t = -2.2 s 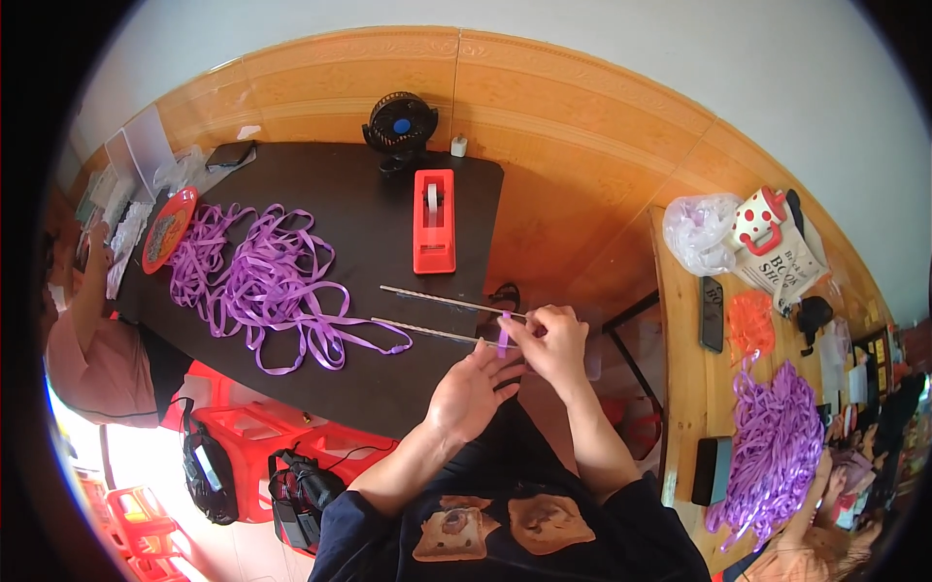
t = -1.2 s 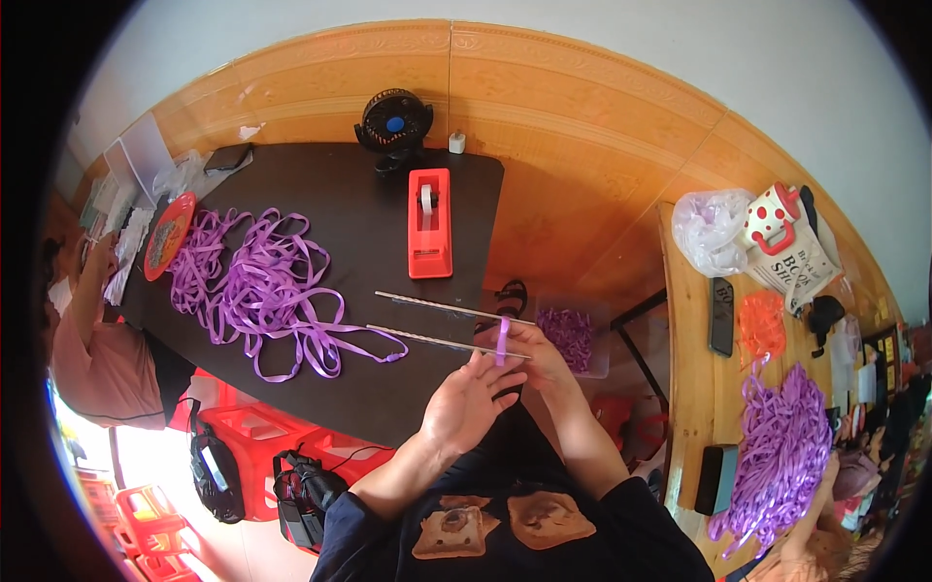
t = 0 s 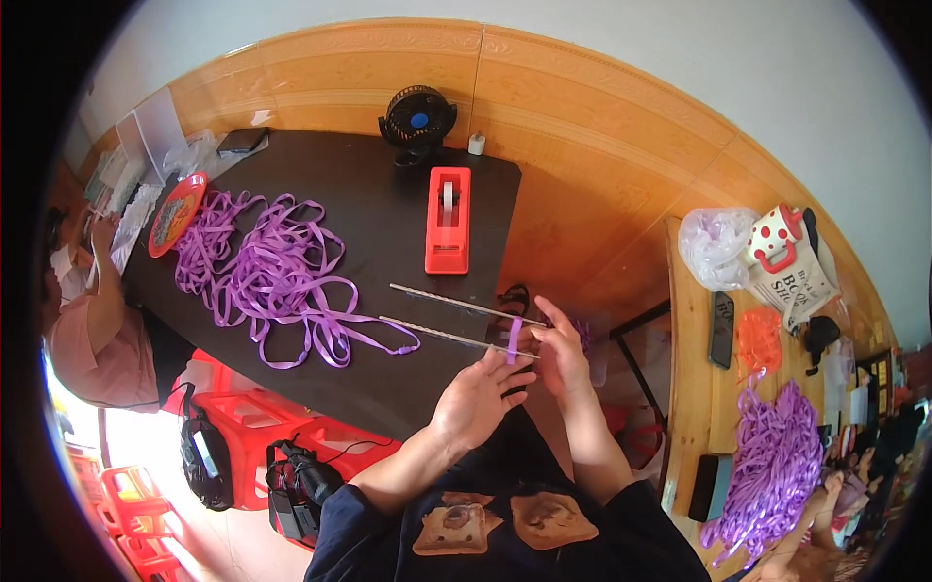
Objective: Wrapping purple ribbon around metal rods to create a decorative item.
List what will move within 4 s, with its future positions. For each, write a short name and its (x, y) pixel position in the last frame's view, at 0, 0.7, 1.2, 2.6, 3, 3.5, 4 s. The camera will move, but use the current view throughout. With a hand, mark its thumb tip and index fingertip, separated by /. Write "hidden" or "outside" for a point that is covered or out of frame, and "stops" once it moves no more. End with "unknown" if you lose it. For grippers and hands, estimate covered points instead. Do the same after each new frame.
right hand: (537, 332)/(536, 303) (517, 335)/(527, 292) (553, 305)/(507, 296) (521, 333)/(541, 310) (526, 334)/(544, 321) (518, 337)/(522, 331) (532, 332)/(524, 314)

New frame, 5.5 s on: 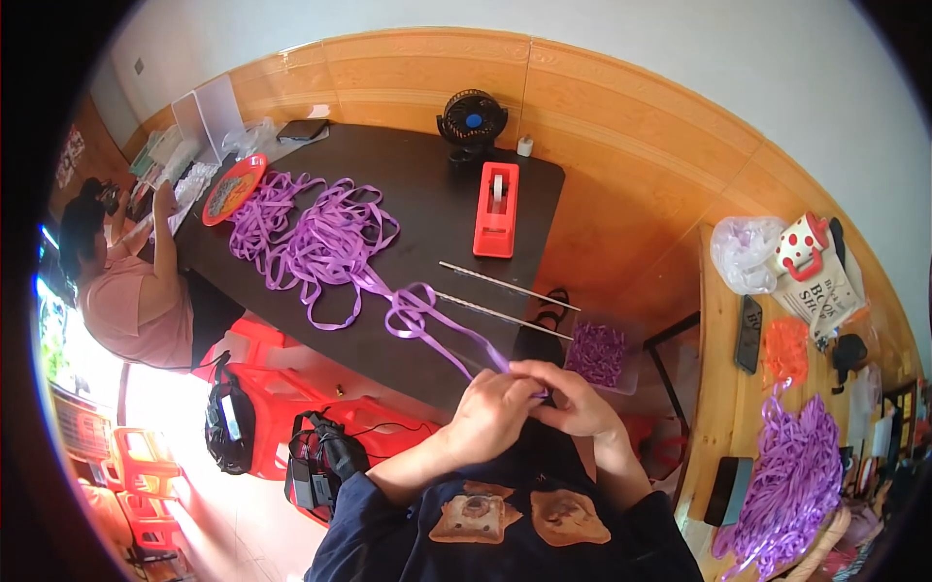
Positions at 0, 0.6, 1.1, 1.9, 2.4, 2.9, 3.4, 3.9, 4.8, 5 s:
purple ribbon lanyard: (454, 340) (538, 375) (593, 385) (559, 321) (548, 326) (537, 377) (528, 377) stops
left hand: (532, 401)/(534, 390) (415, 337)/(414, 318) (569, 398)/(581, 369) (556, 339)/(564, 331) (544, 349)/(555, 344) (523, 430)/(531, 434) (497, 445)/(504, 450) (496, 444)/(503, 440) (495, 451)/(500, 446) (495, 456)/(497, 453)
right hand: (530, 409)/(516, 371) (646, 402)/(635, 394) (613, 378)/(615, 363) (571, 298)/(569, 287) (545, 316)/(543, 307) (524, 426)/(520, 426) (522, 416)/(521, 416) (511, 427)/(513, 426) (510, 441)/(510, 443) (515, 430)/(515, 433)

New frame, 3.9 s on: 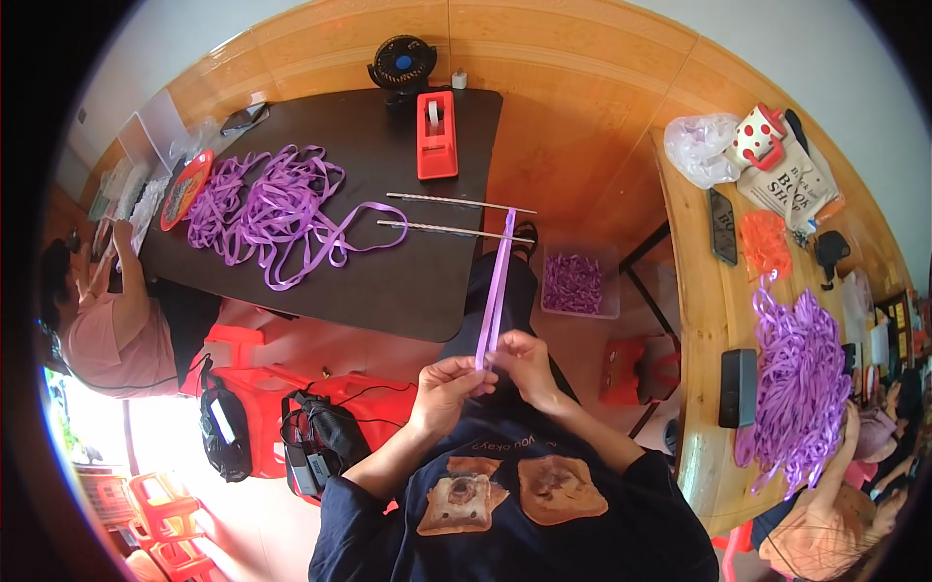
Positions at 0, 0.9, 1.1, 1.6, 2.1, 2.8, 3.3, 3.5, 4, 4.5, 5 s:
purple ribbon lanyard: (495, 294) (501, 296) (500, 299) (495, 294) (498, 290) (494, 291) (501, 301) (502, 299) (507, 299) (582, 312) (555, 319)
left hand: (477, 371)/(483, 366) (480, 383)/(483, 376) (480, 388)/(482, 384) (455, 360)/(452, 347) (469, 359)/(464, 358) (465, 342)/(464, 336) (495, 384)/(499, 378) (503, 387)/(505, 385) (513, 367)/(514, 369) (559, 263)/(563, 266) (547, 311)/(552, 313)
right hand: (492, 355)/(494, 353) (494, 371)/(494, 373) (497, 358)/(498, 361) (495, 364)/(498, 364) (495, 366)/(498, 366) (497, 379)/(495, 372) (501, 388)/(501, 381) (503, 390)/(504, 384) (515, 388)/(512, 379) (594, 359)/(598, 345) (583, 338)/(585, 314)

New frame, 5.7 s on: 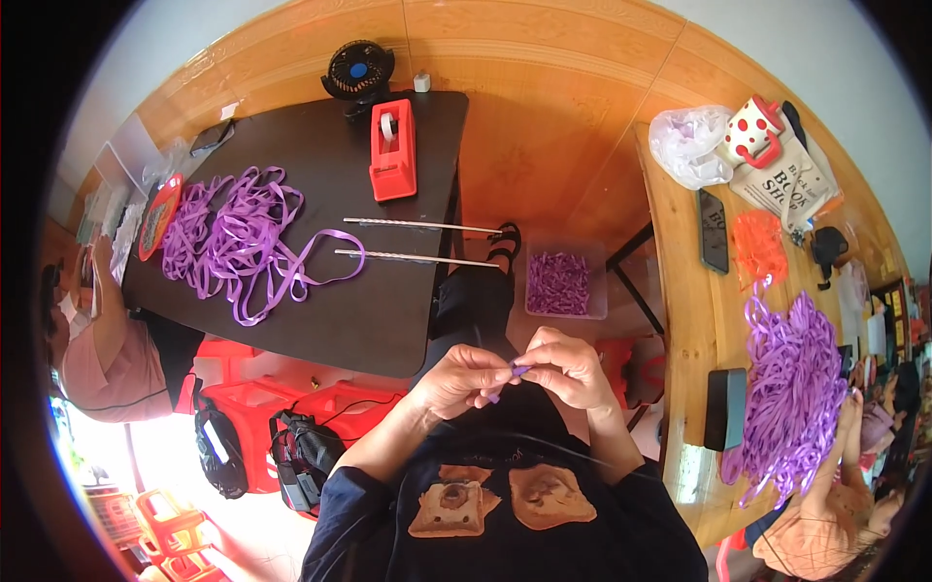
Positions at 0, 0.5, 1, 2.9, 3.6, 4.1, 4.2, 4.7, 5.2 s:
purple ribbon lanyard: (513, 375) (511, 380) (524, 370) (472, 251) (467, 314) (462, 315) (461, 314) (466, 310) (466, 321)
left hand: (504, 372)/(513, 379) (509, 392)/(510, 393) (507, 379)/(510, 374) (472, 270)/(475, 263) (455, 403)/(464, 401) (448, 402)/(453, 398) (451, 402)/(454, 396) (445, 402)/(443, 364) (450, 397)/(454, 381)
right hand: (527, 374)/(523, 364) (524, 391)/(516, 381) (538, 363)/(534, 352) (469, 238)/(461, 224) (469, 358)/(465, 368) (460, 393)/(459, 401) (459, 392)/(459, 398) (459, 393)/(461, 394) (455, 413)/(456, 410)

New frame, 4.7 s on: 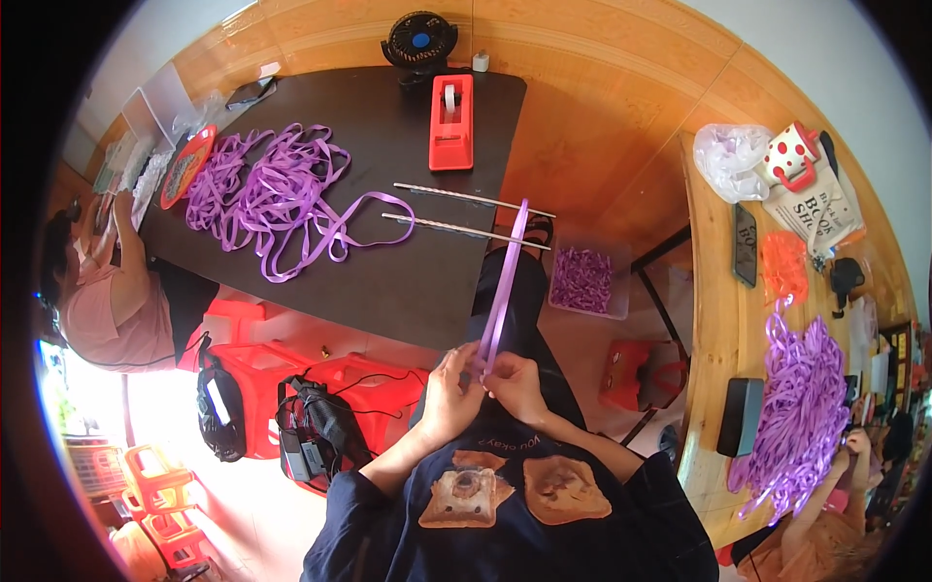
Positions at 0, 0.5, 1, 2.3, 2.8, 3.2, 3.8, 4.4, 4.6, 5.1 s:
purple ribbon lanyard: (504, 291) (503, 303) (508, 303) (506, 298) (513, 298) (549, 287) (574, 324) (565, 355) (562, 352) (543, 353)
left hand: (473, 382)/(476, 343) (479, 377)/(484, 361) (494, 369)/(490, 361) (488, 392)/(489, 385) (505, 350)/(504, 347) (547, 289)/(549, 292) (565, 305)/(573, 312) (559, 351)/(565, 363) (557, 364)/(560, 370) (537, 351)/(540, 351)
right hand: (484, 375)/(487, 376) (480, 394)/(481, 391) (491, 398)/(491, 394) (493, 380)/(493, 377) (494, 390)/(499, 386) (554, 370)/(559, 368) (595, 349)/(601, 335) (574, 356)/(575, 348) (566, 359)/(571, 352) (572, 345)/(572, 321)

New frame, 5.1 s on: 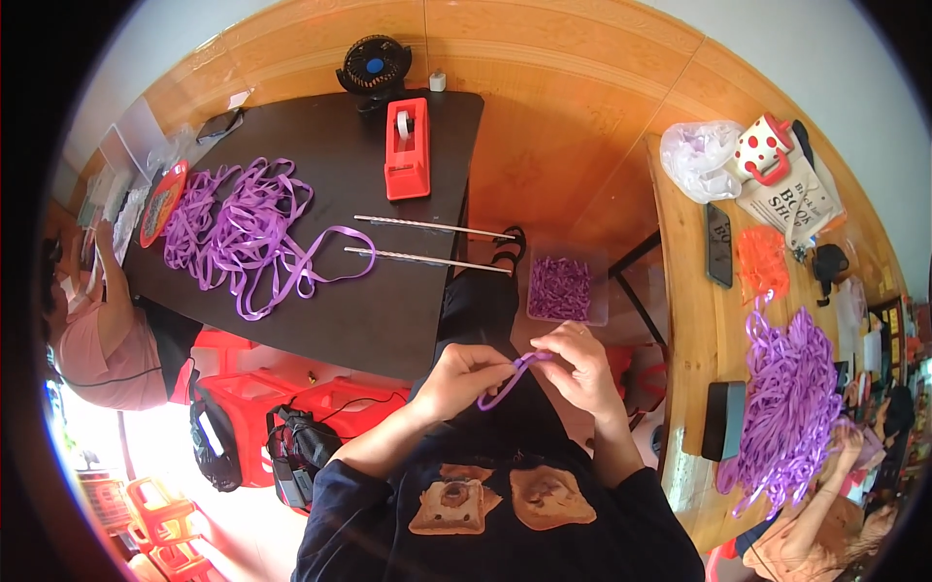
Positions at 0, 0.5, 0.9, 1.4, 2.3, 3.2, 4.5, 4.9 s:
purple ribbon lanyard: (513, 374) (515, 356) (521, 277) (486, 246) (470, 318) stops
left hand: (507, 373)/(510, 372) (513, 350)/(516, 349) (516, 297)/(521, 290) (483, 271)/(484, 261) (449, 405)/(458, 396) (420, 387)/(423, 363) (440, 387)/(438, 382) (436, 398)/(438, 367)
right hand: (541, 364)/(538, 342) (547, 320)/(547, 317) (538, 244)/(538, 237) (483, 228)/(488, 221) (467, 364)/(471, 366) (465, 380)/(471, 384) (471, 377)/(475, 381) (470, 376)/(476, 375)

